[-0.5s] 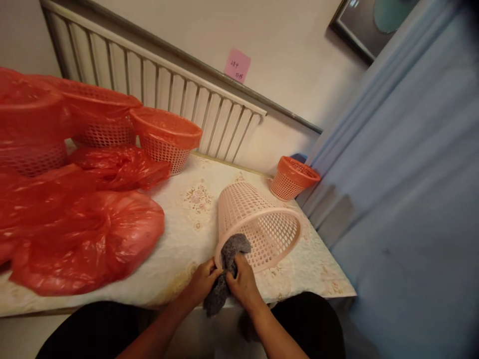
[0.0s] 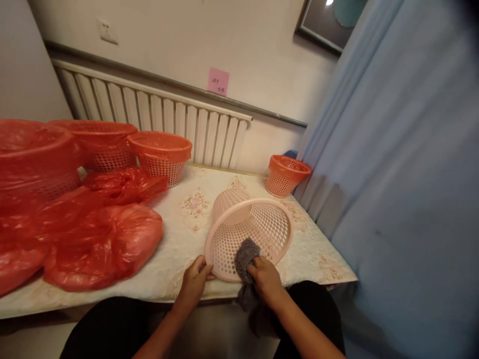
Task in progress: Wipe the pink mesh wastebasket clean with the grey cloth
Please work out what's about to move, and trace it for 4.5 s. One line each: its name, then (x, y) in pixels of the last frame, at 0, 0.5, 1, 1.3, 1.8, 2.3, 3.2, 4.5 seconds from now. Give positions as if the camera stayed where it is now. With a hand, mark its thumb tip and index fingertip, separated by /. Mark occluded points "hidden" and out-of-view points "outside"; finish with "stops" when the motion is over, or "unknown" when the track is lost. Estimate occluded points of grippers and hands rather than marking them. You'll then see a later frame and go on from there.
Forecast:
pink mesh wastebasket: (247, 232) (254, 223) (249, 221) (249, 221) (250, 223) (249, 225) (248, 224) (248, 234)
grey cloth: (247, 261) (234, 259) (245, 259) (237, 258) (236, 263) (245, 267) (248, 267) (318, 216)
left hand: (215, 262)/(213, 267) (224, 250)/(218, 259) (216, 244)/(213, 249) (217, 246)/(214, 249) (224, 255)/(221, 257) (220, 253)/(217, 257) (216, 246)/(212, 251) (214, 252)/(215, 250)
right hand: (253, 272)/(249, 274) (236, 281)/(234, 276) (253, 280)/(250, 280) (246, 282)/(243, 279) (244, 283)/(241, 287) (255, 285)/(251, 289) (259, 286)/(253, 290) (320, 225)/(326, 217)

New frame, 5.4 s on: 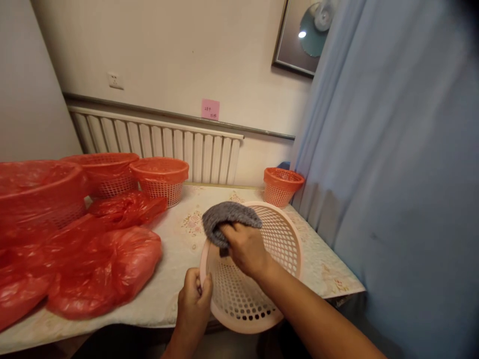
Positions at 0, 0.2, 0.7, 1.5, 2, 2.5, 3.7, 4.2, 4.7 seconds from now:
pink mesh wastebasket: (251, 267) (246, 265) (250, 261) (260, 273) (255, 273) (255, 275) (253, 271) (257, 273) (255, 276)
grey cloth: (227, 218) (267, 209) (255, 251) (242, 236) (235, 254) (238, 236) (226, 246) (231, 246) (237, 251)
left hand: (208, 275)/(206, 280) (208, 276)/(206, 282) (213, 275)/(210, 282) (216, 280)/(210, 253) (211, 274)/(205, 250) (208, 278)/(202, 257) (208, 279)/(201, 259) (212, 281)/(205, 260) (209, 283)/(203, 264)
right hand: (228, 237)/(219, 228) (267, 219)/(262, 207) (262, 246)/(259, 242) (236, 234)/(238, 232) (232, 265)/(230, 267) (233, 240)/(233, 236) (222, 247)/(219, 243) (224, 253)/(224, 246) (237, 264)/(235, 263)

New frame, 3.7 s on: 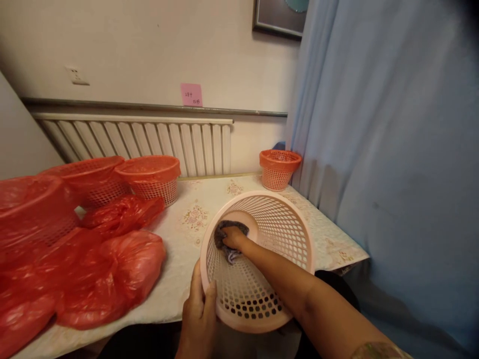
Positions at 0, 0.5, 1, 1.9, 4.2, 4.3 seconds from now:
grey cloth: (228, 236) (233, 236) (240, 240) (237, 234) hidden (228, 250)
left hand: (211, 276)/(202, 256) (215, 277)/(206, 256) (212, 279)/(205, 260) (214, 282)/(206, 262) (217, 286)/(210, 265) (215, 287)/(208, 266)
right hand: (225, 238)/(221, 234) (227, 243)/(226, 237) (242, 252)/(240, 251) (231, 234)/(230, 233) unknown

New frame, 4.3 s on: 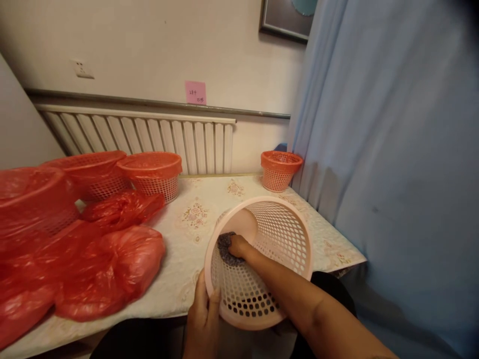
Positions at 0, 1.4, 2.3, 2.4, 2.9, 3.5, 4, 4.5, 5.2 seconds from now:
pink mesh wastebasket: (257, 260) (244, 242) (244, 251) (243, 249) (245, 251) (240, 249) (249, 256) (247, 259) (242, 255)
grey cloth: (228, 248) (242, 260) (250, 215) (240, 212) (218, 263) (252, 208) (223, 262) (247, 239) (230, 221)
left hand: (215, 284)/(208, 263) (206, 261)/(200, 248) (207, 268)/(201, 252) (208, 267)/(200, 252) (203, 270)/(196, 255) (200, 268)/(195, 253) (207, 272)/(203, 256) (204, 274)/(200, 257) (196, 266)/(192, 253)
right hand: (229, 251)/(227, 247) (245, 273)/(240, 272) (263, 212)/(254, 208) (254, 207)/(251, 202) (223, 266)/(221, 263) (255, 214)/(257, 214) (221, 259)/(214, 257) (253, 228)/(250, 230) (230, 237)/(220, 225)

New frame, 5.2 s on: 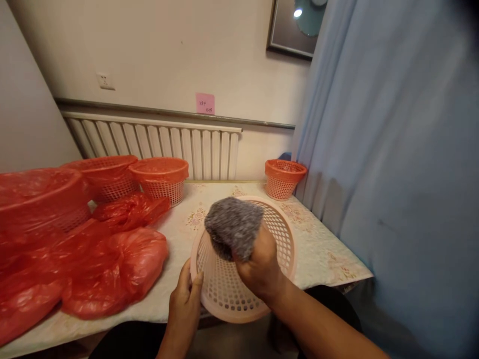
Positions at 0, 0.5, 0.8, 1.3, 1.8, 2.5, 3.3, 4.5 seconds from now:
pink mesh wastebasket: (244, 261) (246, 262) (247, 261) (245, 266) (237, 249) (223, 260) (250, 248) (247, 245)
grey cloth: (234, 225) (228, 207) (259, 213) (287, 247) (282, 249) (239, 248) (290, 247) (262, 236)
left hand: (199, 270)/(196, 256) (204, 269)/(200, 254) (204, 269)/(202, 255) (201, 272)/(200, 258) (196, 269)/(195, 259) (213, 234)/(225, 232) (230, 233)/(237, 231) (240, 267)/(239, 259)
right hand: (234, 241)/(224, 230) (226, 217)/(223, 216) (264, 207)/(260, 201) (294, 240)/(293, 231) (287, 242)/(287, 235) (244, 263)/(236, 257) (292, 240)/(295, 233) (263, 224)/(261, 221)

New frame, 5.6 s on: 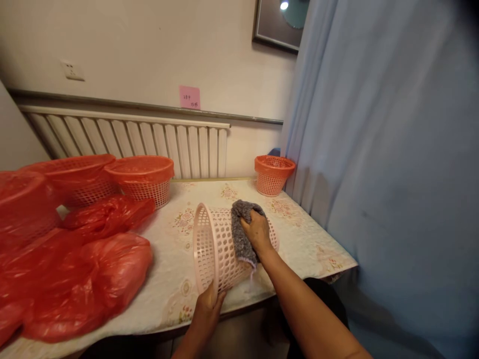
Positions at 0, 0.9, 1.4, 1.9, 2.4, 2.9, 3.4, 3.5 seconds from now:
grey cloth: (245, 229) (272, 239) (229, 251) (268, 233) (254, 257) (231, 246) (243, 240) (243, 238)
left hand: (226, 290)/(229, 278) (227, 262)/(228, 252) (224, 275)/(227, 257) (234, 288)/(237, 279) (227, 263)/(229, 251) (225, 272)/(227, 258) (234, 269)/(234, 256) (236, 259)/(232, 244)
right hand: (242, 218)/(244, 220) (276, 229)/(276, 231) (226, 250)/(223, 248) (267, 223)/(268, 225) (255, 251)/(253, 247) (228, 234)/(224, 225) (241, 227)/(239, 218) (241, 228)/(239, 218)

